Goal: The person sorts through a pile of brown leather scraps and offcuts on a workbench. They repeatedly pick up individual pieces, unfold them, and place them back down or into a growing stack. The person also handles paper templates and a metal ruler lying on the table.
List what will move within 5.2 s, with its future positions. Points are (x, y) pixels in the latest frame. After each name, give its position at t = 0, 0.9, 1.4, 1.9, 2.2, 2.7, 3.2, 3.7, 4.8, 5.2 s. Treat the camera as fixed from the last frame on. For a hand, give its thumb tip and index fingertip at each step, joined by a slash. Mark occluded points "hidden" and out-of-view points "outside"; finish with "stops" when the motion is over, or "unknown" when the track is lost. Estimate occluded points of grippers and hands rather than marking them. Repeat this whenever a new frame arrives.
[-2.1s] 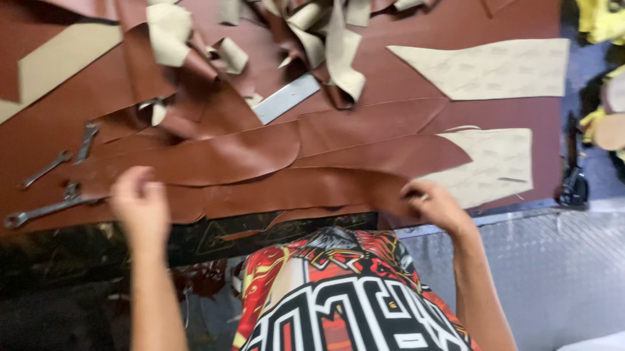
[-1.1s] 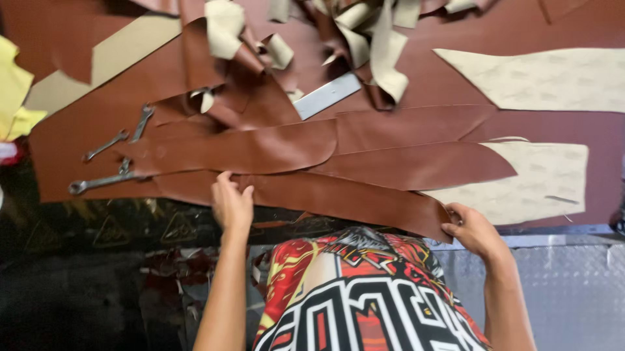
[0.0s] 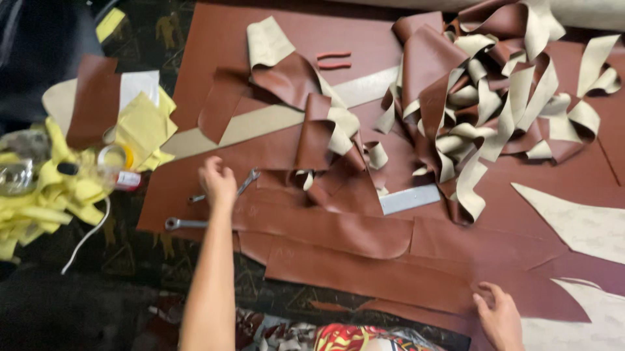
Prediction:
long brown leather strip: (371, 278) (336, 278) (336, 278) (336, 278) (336, 278) (433, 280) (407, 268) (420, 276) (513, 300) (552, 310)
brown leather strip with rounded end: (223, 102) (238, 164) (208, 213) (346, 235) (351, 224) (421, 315) (389, 298) (378, 305) (556, 305) (560, 303)
left hand: (227, 170)/(218, 162) (208, 227)/(193, 207) (176, 268)/(169, 246) (409, 332)/(412, 287) (389, 311)/(414, 279) (332, 327)/(340, 297) (308, 318)/(317, 311) (406, 306)/(423, 279) (546, 345)/(538, 333) outside/(497, 279)
right hand: (476, 295)/(483, 283) (433, 280)/(434, 268) (389, 292)/(386, 279) (415, 288)/(405, 283) (418, 325)/(407, 311) (521, 311)/(514, 310) (470, 289)/(473, 283) (471, 304)/(477, 297) (537, 344)/(565, 303) outside

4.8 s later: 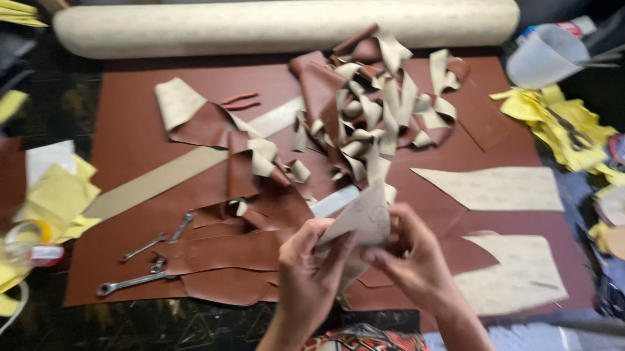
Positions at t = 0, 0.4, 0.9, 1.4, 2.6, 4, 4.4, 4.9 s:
long brown leather strip: (356, 234) (394, 235) (296, 251) (110, 155) (107, 194) (107, 194) (107, 194) hidden
brown leather strip with rounded end: (361, 216) (389, 227) (286, 247) (105, 146) (134, 185) stops
pointed brown leather panel: hidden hidden hidden hidden (295, 84) (299, 234) (318, 232) (335, 245)
left hand: (351, 237)/(348, 233) (361, 296)/(338, 220) (249, 249)/(255, 238) (85, 155)/(81, 149) (247, 84)/(261, 75) (224, 306)/(213, 299) (249, 301)/(236, 293) (246, 308)/(228, 294)
right hand: (367, 251)/(374, 217) (418, 203)/(433, 187) (313, 239)/(319, 217) (304, 258)/(302, 249) (302, 219)/(298, 201) (364, 272)/(370, 271) (357, 290)/(359, 276) (369, 297)/(364, 294)

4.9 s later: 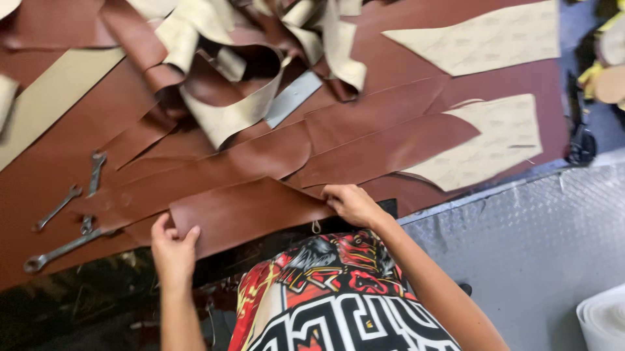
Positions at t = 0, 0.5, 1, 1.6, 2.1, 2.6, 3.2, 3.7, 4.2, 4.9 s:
pointed brown leather panel: (249, 212) (303, 210) (303, 210) hidden hidden (275, 187) (363, 122) (361, 111) (360, 119) (411, 96)
long leather strip with curved tip: (386, 151) (367, 158) (350, 198) (390, 180) (365, 191) (506, 127) stops
left hand: (198, 228)/(174, 215) (216, 217)/(187, 197) (265, 192)/(258, 170) (208, 195)/(188, 179) (193, 237)/(182, 230) (200, 221)/(200, 206) (291, 153)/(301, 141) (297, 136)/(292, 113) (305, 125)/(303, 115) (398, 117)/(386, 38)
right hand: (331, 202)/(326, 197) (411, 137)/(418, 115) (418, 188)/(410, 182) (338, 186)/(333, 169) (307, 209)/(304, 195) (329, 191)/(312, 186) (422, 120)/(412, 110) (424, 99)/(424, 78) (412, 98)/(417, 77) (433, 97)/(426, 71)

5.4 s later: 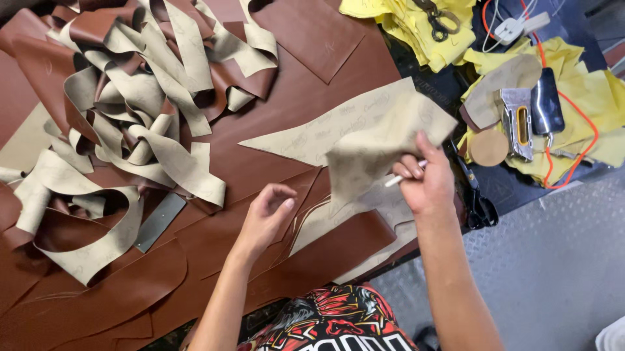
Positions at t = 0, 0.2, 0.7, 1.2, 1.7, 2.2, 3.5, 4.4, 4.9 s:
pointed brown leather panel: (381, 146) (377, 150) (326, 171) (336, 136) (336, 129) stops
tangled bunch of leather offcuts: (137, 102) (137, 102) (137, 102) (137, 102) (142, 96) (100, 86) (67, 115) (53, 122) (39, 148)
left hand: (294, 203)/(294, 192) (333, 199)/(312, 152) (315, 164)/(313, 149) (278, 157)/(268, 142) (221, 176)/(172, 154) (112, 123)/(60, 95) outside outside (102, 115)/(78, 87)
right hand: (422, 130)/(423, 134) (395, 155)/(391, 149) (349, 207)/(340, 186) (396, 111)/(399, 100) (338, 152)/(333, 138) (240, 196)/(228, 177) (237, 188)/(227, 171) stops

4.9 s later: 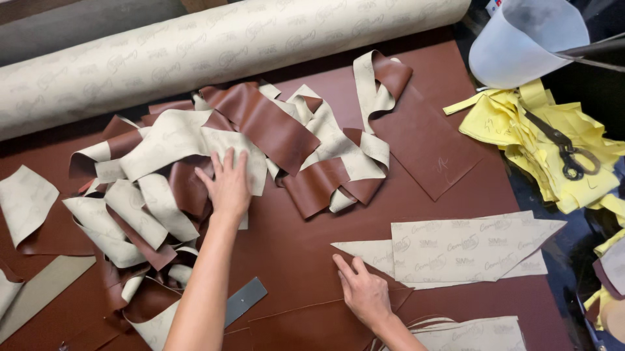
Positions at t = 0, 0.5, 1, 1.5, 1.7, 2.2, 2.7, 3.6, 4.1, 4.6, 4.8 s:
tangled bunch of leather offcuts: (186, 185) (178, 194) (208, 152) stops
wide curved brown leather panel: (166, 141) (132, 152) (31, 203) outside hidden outside outside outside outside outside outside
wide curved brown leather panel: (39, 214) (39, 214) (39, 214) (39, 214) (39, 214) (39, 214) (39, 214) (39, 214) (39, 214) outside outside
left hand: (250, 177)/(243, 151) (172, 170)/(169, 160) unknown
right hand: (341, 277)/(337, 257) (340, 276)/(334, 255) (332, 278)/(330, 252) outside outside outside outside outside outside outside outside

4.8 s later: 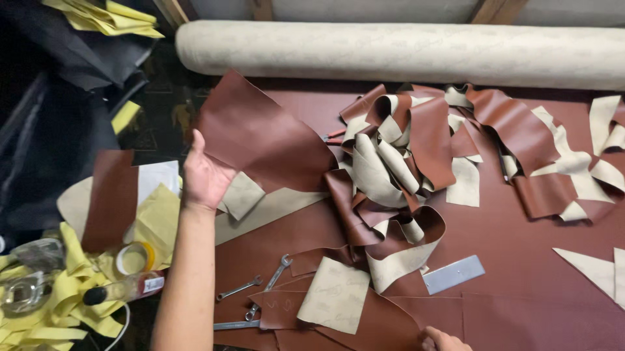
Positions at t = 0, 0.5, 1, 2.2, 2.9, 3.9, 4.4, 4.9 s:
wide curved brown leather panel: (356, 307) (339, 292) (337, 295) outside outside (383, 152) (274, 219) (403, 300)
wide curved brown leather panel: (264, 137) (253, 159) (259, 198) (312, 67) outside (353, 158) (258, 235) (386, 294)
left hand: (198, 130)/(229, 115) (209, 173)/(232, 156) (210, 209)/(228, 186) unknown
right hand: (425, 342)/(422, 333) (396, 303)/(395, 283) (356, 286)/(359, 270) outside unknown

